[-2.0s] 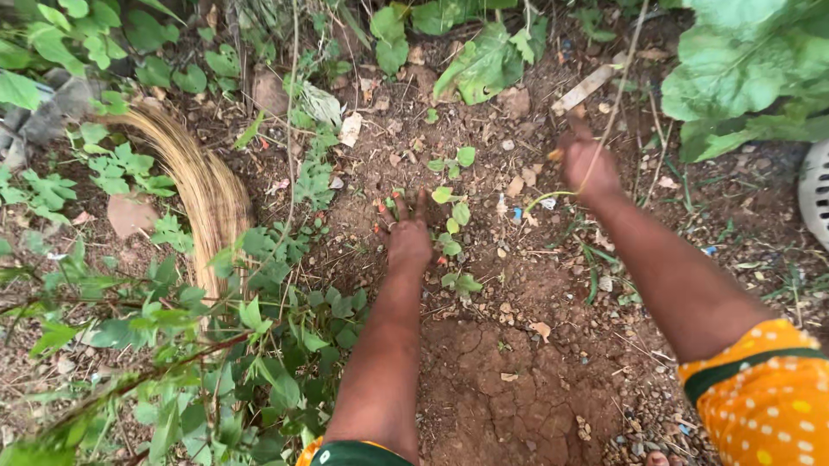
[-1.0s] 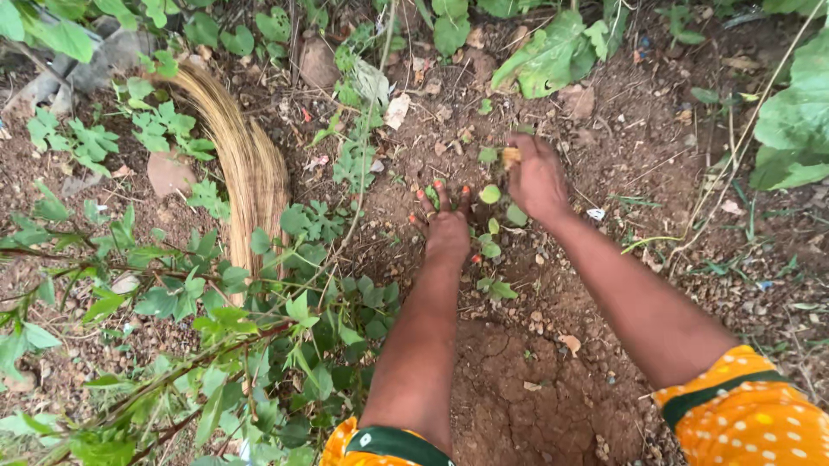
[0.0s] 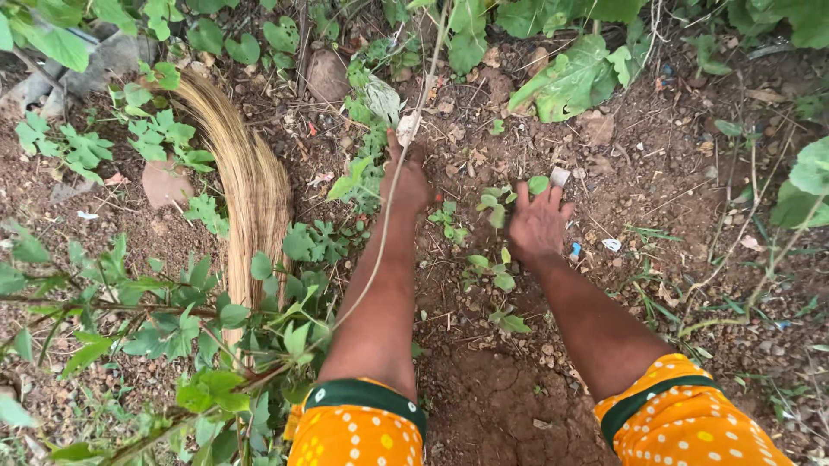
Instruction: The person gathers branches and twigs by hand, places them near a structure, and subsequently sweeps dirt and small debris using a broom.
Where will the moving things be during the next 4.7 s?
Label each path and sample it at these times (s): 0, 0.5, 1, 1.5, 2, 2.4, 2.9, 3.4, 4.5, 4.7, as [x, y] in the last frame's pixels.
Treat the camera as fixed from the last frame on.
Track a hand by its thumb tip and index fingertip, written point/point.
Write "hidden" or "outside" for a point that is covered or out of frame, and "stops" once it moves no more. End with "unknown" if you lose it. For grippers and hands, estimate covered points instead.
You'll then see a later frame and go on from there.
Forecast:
handful of leaves, twigs and scraps: [547, 183] [547, 177] [547, 177] [546, 175] [533, 209] [569, 281] [566, 280] [603, 229] [528, 242] [533, 241]
crumpled pale leaf and white scrap: [392, 110] [394, 101] [432, 169] [438, 214] [453, 277] [484, 299] hidden hidden hidden hidden
left hand: [422, 181]/[420, 145] [400, 166]/[402, 134] [441, 174]/[436, 180] [452, 221]/[455, 239] [463, 283]/[464, 274] [492, 295]/[485, 277] [554, 322]/[537, 260] [487, 286]/[483, 243] [422, 212]/[420, 169] [409, 190]/[424, 146]
right hand: [522, 212]/[520, 191] [521, 207]/[518, 194] [522, 209]/[520, 194] [526, 204]/[520, 191] [534, 260]/[528, 236] [582, 289]/[572, 275] [555, 282]/[555, 264] [607, 245]/[607, 223] [527, 256]/[535, 240] [529, 257]/[537, 242]

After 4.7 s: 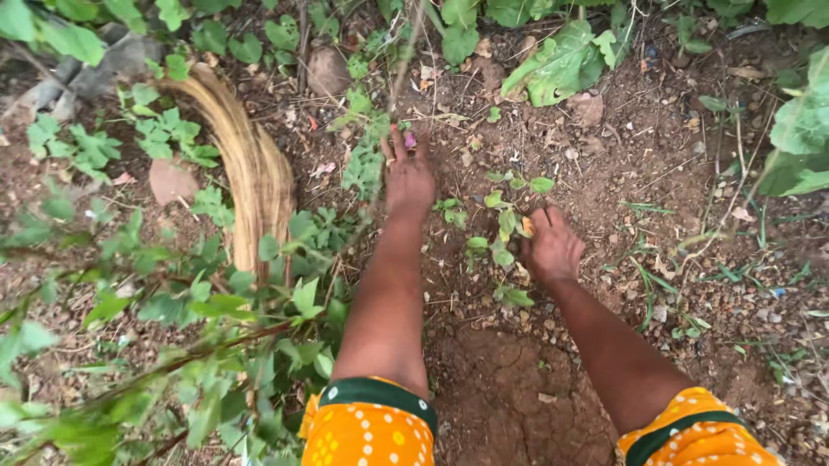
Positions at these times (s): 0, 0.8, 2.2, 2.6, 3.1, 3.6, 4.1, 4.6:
handful of leaves, twigs and scraps: [528, 225] [533, 222] [562, 253] [675, 270] outside outside hidden hidden
left hand: [407, 179]/[420, 136] [340, 177]/[331, 143] [529, 260]/[527, 252] [688, 236]/[662, 208] outside unknown
right hand: [525, 241]/[533, 225] [526, 237]/[540, 228] [545, 256]/[548, 242] [716, 237]/[665, 217] outside unknown

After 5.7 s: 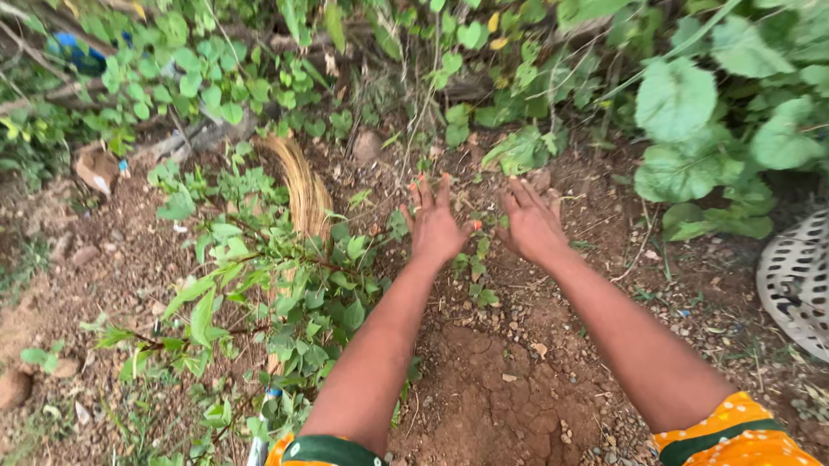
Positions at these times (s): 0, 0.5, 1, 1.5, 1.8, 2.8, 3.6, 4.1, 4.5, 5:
straw broom with blue and silver handle: [308, 217] [308, 217] [308, 217] [308, 217] [308, 217] [308, 217] [308, 217] [290, 417] [285, 432] outside
left hand: [474, 225]/[439, 172] [471, 235]/[443, 184] [416, 261]/[422, 180] [345, 353]/[351, 156] outside unknown
right hand: [502, 233]/[502, 190] [492, 231]/[492, 189] [460, 232]/[462, 166] [533, 391]/[551, 266] outside/[675, 407] unknown

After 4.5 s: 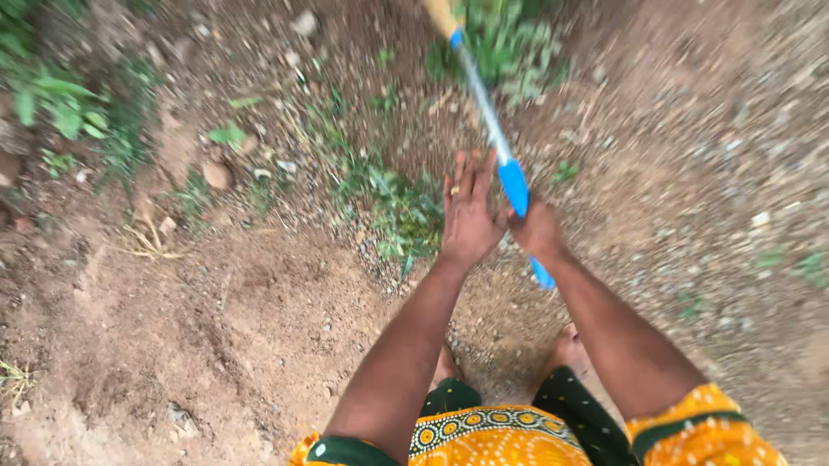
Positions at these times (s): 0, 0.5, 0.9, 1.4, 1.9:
straw broom with blue and silver handle: [471, 78] [470, 170] [512, 196] outside outside
left hand: [508, 213]/[488, 150] [558, 318]/[495, 165] unknown
right hand: [508, 212]/[522, 203] [612, 315]/[625, 293] outside outside outside

